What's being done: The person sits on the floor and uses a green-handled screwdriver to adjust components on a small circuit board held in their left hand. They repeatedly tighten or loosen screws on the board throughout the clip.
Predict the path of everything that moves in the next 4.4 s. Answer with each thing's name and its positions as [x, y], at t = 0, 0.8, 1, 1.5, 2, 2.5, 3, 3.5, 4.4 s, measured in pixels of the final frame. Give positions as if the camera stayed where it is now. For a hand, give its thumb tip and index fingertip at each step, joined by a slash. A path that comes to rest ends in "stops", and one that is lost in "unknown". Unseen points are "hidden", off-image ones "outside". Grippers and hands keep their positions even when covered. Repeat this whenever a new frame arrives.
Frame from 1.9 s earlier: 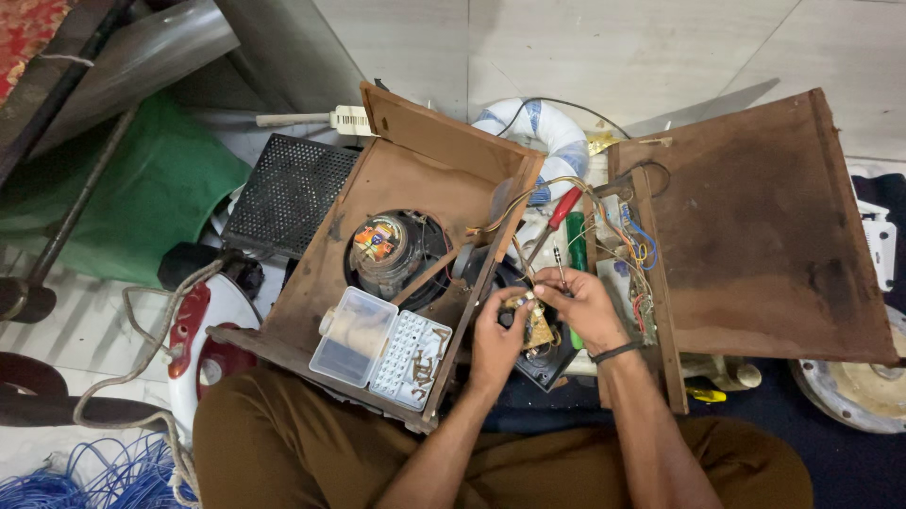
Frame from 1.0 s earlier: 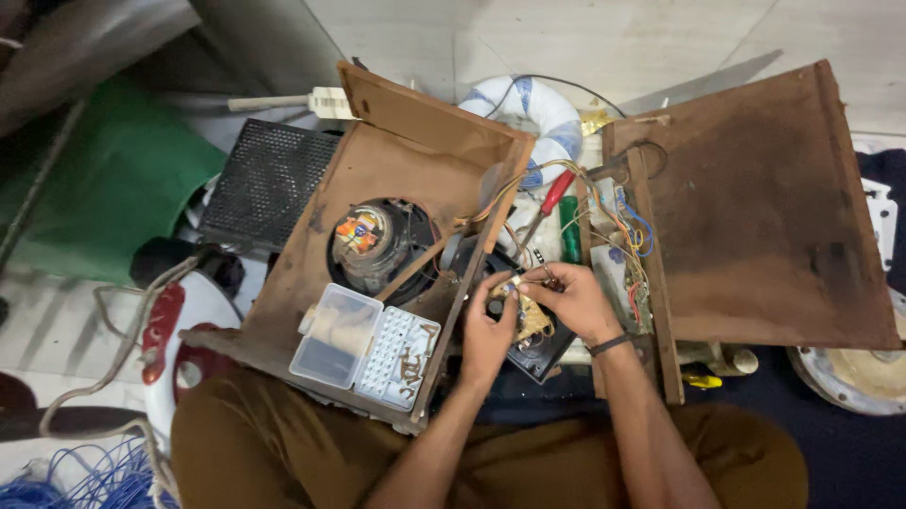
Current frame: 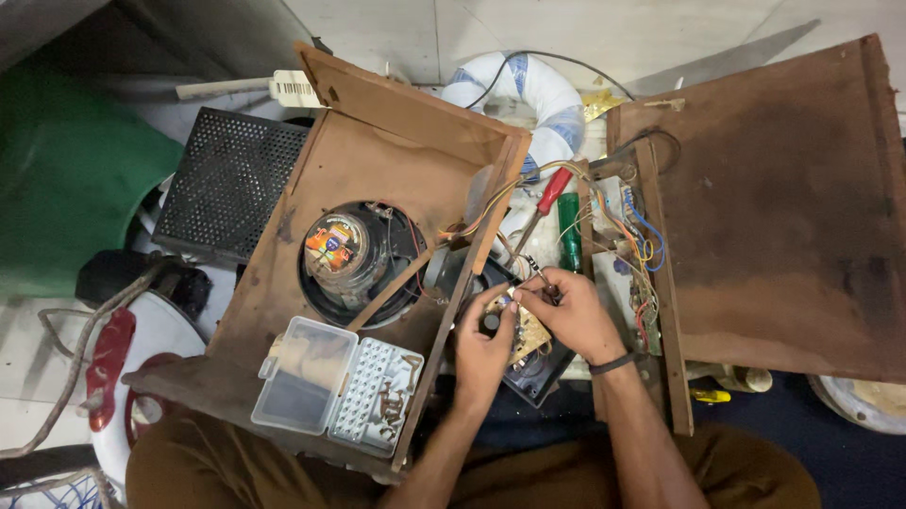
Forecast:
small tan circuit board: [527, 329] [526, 333] [525, 334] [526, 339] [531, 337] [541, 336] [545, 328] [561, 299] [574, 286]
left hand: [514, 310]/[507, 290] [513, 308]/[507, 291] [514, 309]/[509, 291] [512, 313]/[507, 295] [516, 314]/[511, 297] [530, 315]/[519, 288] [533, 309]/[525, 282] [550, 275]/[539, 249] [571, 249]/[562, 223]
right hand: [519, 296]/[525, 296] [519, 299]/[525, 297] [519, 298]/[526, 298] [518, 300]/[527, 302] [523, 300]/[533, 301] [536, 291]/[539, 289] [540, 286]/[544, 283] [565, 262]/[564, 260] [584, 258]/[569, 264]

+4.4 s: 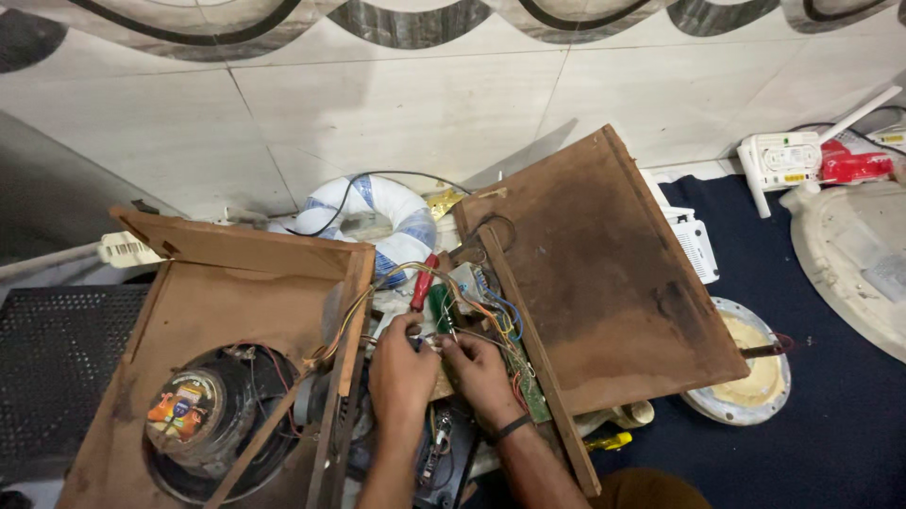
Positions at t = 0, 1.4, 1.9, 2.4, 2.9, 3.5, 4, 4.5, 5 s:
small tan circuit board: [440, 373] [435, 373] [431, 385] [421, 395] [409, 415] [397, 443] [397, 446] [401, 439] [405, 434]
screwdriver with light green handle: hidden hidden hidden [424, 335] [405, 358] [382, 394] [381, 392] [380, 390] hidden
left hand: [425, 342]/[412, 319] [420, 345]/[411, 323] [413, 354]/[404, 334] [402, 374]/[387, 352] [392, 394]/[382, 375] [388, 422]/[377, 406] [382, 426]/[373, 400] [382, 423]/[367, 402] [386, 423]/[375, 399]
right hand: [445, 342]/[435, 351] [438, 351]/[433, 343] [432, 352]/[426, 349] [418, 356]/[417, 364] [396, 384]/[397, 375] [394, 417]/[404, 409] [396, 424]/[396, 414] [389, 409]/[395, 392] [394, 399]/[394, 395]

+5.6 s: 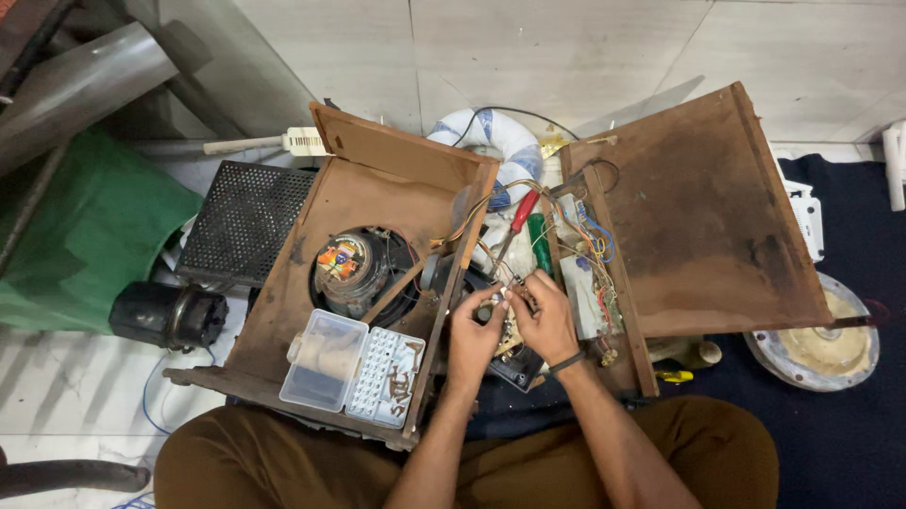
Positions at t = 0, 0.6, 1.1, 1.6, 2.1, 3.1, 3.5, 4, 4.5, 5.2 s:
screwdriver with light green handle: hidden hidden hidden [532, 290] [520, 303] [513, 296] [525, 291] [540, 284] [555, 277] [545, 266]
right hand: [510, 294]/[524, 294] [518, 306]/[514, 302] [518, 306]/[516, 299] [521, 295]/[518, 289] [518, 308]/[516, 296] [507, 302]/[515, 289] [516, 303]/[512, 293] [516, 302]/[514, 295] [534, 276]/[539, 272] [536, 272]/[532, 256]

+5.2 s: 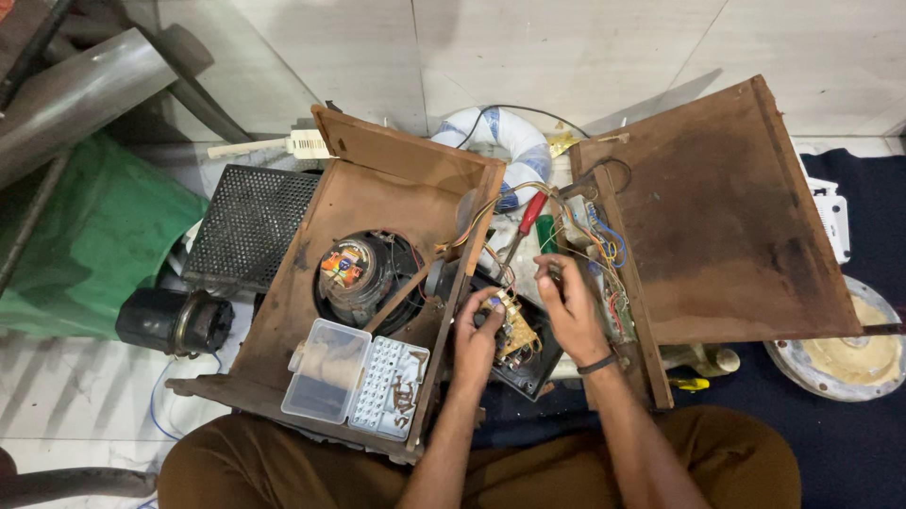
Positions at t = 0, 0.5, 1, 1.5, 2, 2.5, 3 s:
screwdriver with light green handle: [552, 273] [525, 296] [635, 316] [629, 303] [627, 300] [621, 301] [620, 303]
right hand: [543, 279]/[539, 263] [528, 300]/[524, 288] [539, 298]/[534, 289] [536, 304]/[533, 294] [542, 299]/[529, 290] [528, 303]/[523, 293] [527, 303]/[520, 293]

